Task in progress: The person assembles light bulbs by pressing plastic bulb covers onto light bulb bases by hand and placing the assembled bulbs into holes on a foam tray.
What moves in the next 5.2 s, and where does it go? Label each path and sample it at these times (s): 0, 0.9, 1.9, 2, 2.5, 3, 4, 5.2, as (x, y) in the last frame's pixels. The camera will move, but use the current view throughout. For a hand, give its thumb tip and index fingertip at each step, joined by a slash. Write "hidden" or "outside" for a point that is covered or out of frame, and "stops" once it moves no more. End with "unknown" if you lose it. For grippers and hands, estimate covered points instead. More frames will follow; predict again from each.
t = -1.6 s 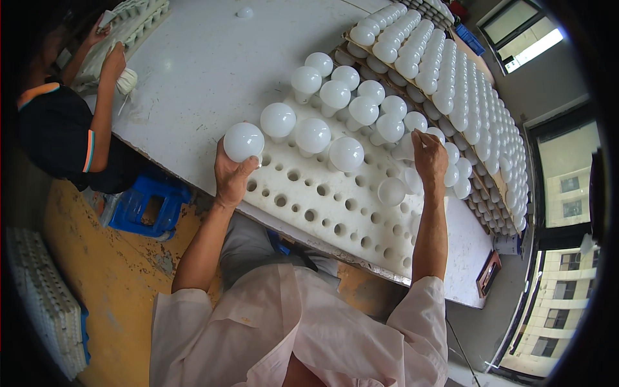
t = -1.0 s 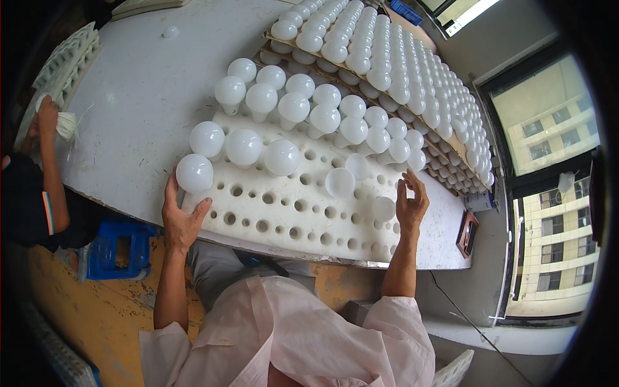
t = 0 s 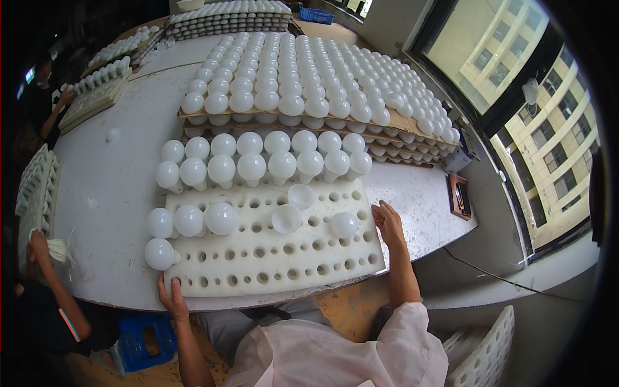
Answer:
white bulb base: hidden hidden (141, 201) (141, 201) (134, 191) (111, 219) (252, 282) (258, 287)
translucent white bulb cover: hidden hidden hidden hidden (413, 159) (366, 208) (279, 270) (273, 283)
right hand: (382, 204)/(379, 201) (369, 161)/(373, 159) (389, 128)/(400, 120) (384, 120)/(396, 108) (421, 157)/(413, 151) (362, 231)/(365, 182) (278, 296)/(267, 256) (272, 301)/(252, 268)

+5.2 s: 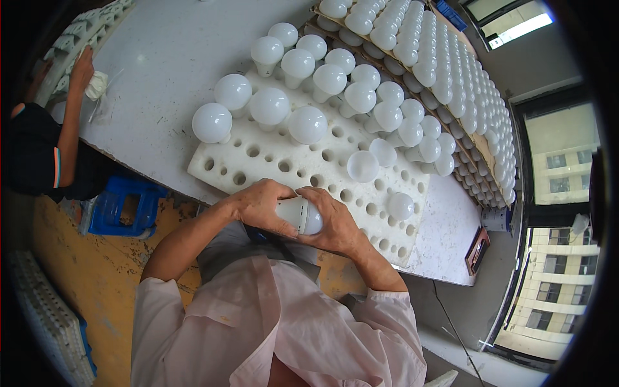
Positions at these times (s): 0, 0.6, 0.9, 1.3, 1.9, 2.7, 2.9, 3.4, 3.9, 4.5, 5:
white bulb base: (291, 213) (286, 220) (285, 215) (290, 201) (189, 177) (209, 166) stops
translucent white bulb cover: (311, 218) (306, 232) (304, 225) (315, 201) (189, 158) stops
translucent white bulb cover: (363, 166) (363, 166) (363, 166) (363, 166) (363, 166) (372, 162) (375, 169) (371, 167) (347, 168) stops
left hand: (290, 236)/(292, 208) (296, 246)/(290, 218) (293, 243)/(285, 216) (303, 232)/(297, 192) (212, 172)/(185, 147) (153, 155)/(167, 134) (153, 152)/(176, 143) (167, 150)/(173, 142) (186, 163)/(185, 149) (188, 164)/(188, 152) (198, 166)/(197, 152)
right hand: (297, 235)/(302, 191) (290, 235)/(289, 215) (292, 230)/(290, 217) (295, 225)/(314, 178) (365, 182)/(377, 154) (365, 177)/(385, 150) (364, 182)/(387, 156) (353, 182)/(380, 154) (329, 186)/(350, 150) (328, 190)/(347, 153) (332, 188)/(353, 153)

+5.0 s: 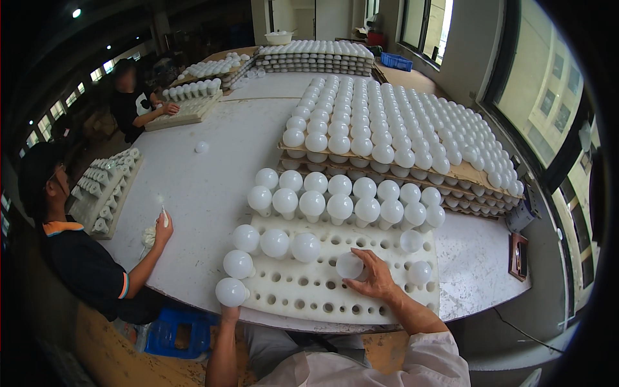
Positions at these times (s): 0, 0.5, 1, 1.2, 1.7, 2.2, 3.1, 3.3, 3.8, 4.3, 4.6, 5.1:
left hand: (239, 294)/(235, 283) (230, 291)/(228, 281) (234, 294)/(231, 284) (228, 293)/(225, 283) (220, 290)/(221, 279) (221, 291)/(221, 279) (232, 295)/(230, 282) (232, 293)/(228, 281) (231, 296)/(228, 287) (233, 294)/(235, 287) stops

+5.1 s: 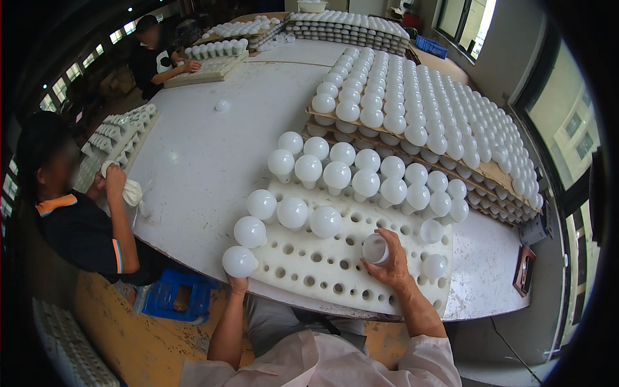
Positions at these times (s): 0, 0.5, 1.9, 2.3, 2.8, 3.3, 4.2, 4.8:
translucent white bulb cover: (375, 249) (378, 249) (383, 251) (383, 261) (376, 266) (375, 267) (367, 278) (365, 286)
white bulb base: hidden hidden (209, 284) (345, 264) (346, 270) (347, 270) (350, 276) (351, 281)
left hand: (243, 265)/(242, 256) (244, 264)/(244, 256) (242, 292)/(238, 268) (349, 287)/(349, 264) (347, 292)/(347, 272) (347, 289)/(345, 274) (350, 295)/(348, 273) (355, 301)/(344, 280)
right hand: (364, 262)/(379, 231) (366, 261)/(381, 230) (369, 270)/(382, 233) (370, 283)/(377, 241) (364, 290)/(368, 250) (363, 290)/(366, 251) (355, 293)/(354, 258) (353, 289)/(353, 276)

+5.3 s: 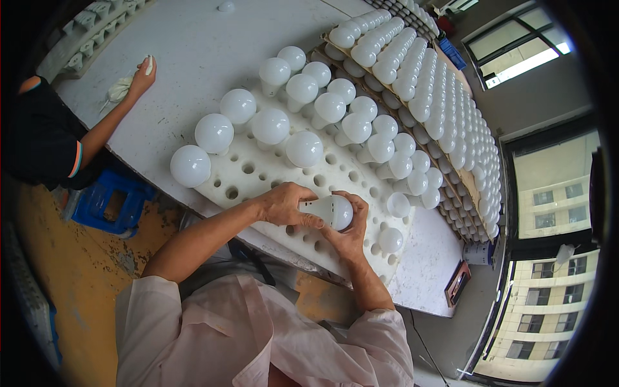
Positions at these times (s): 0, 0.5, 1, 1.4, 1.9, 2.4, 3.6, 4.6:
translucent white bulb cover: (341, 213) (338, 171) stops
white bulb base: (318, 210) (323, 179) (320, 178) hidden hidden hidden hidden hidden
translucent white bulb cover: (398, 205) (398, 205) (398, 205) (398, 205) (393, 204) (384, 205) (347, 214) (313, 231)
left hand: (320, 231)/(316, 210) (311, 216)/(306, 203) (306, 216)/(306, 203) (300, 215)/(299, 202) (300, 216)/(300, 204) (303, 224)/(307, 202) (317, 214)/(322, 216) (307, 217)/(303, 212)
right hand: (317, 226)/(345, 196) (328, 191)/(356, 155) (396, 221)/(416, 209) (385, 216)/(405, 204) (381, 215)/(405, 199) (369, 220)/(400, 196) (334, 234)/(359, 200) (299, 251)/(328, 215)

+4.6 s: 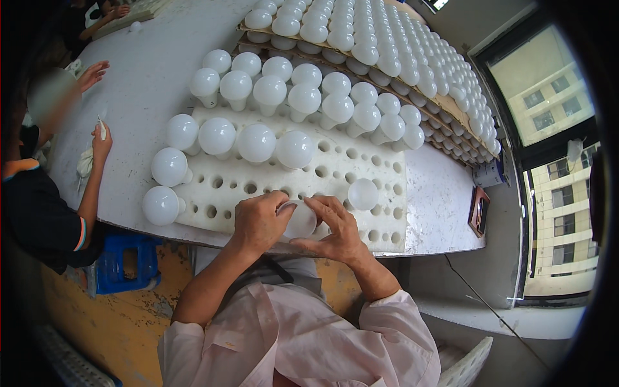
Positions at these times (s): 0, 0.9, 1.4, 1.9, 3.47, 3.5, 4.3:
translucent white bulb cover: (298, 220) (304, 221) (355, 273) (374, 228) (347, 147) (348, 147) (375, 146)
left hand: (291, 207)/(285, 203) (258, 200)/(256, 194) (259, 210)/(262, 202) (271, 226)/(264, 211) (266, 223)/(262, 211) (266, 223)/(262, 211) (269, 247)/(271, 213)
right hand: (296, 243)/(306, 198) (305, 242)/(309, 201) (367, 317)/(348, 242) (362, 250)/(373, 204) (330, 158)/(353, 128) (330, 157)/(354, 128) (351, 152)/(384, 130)

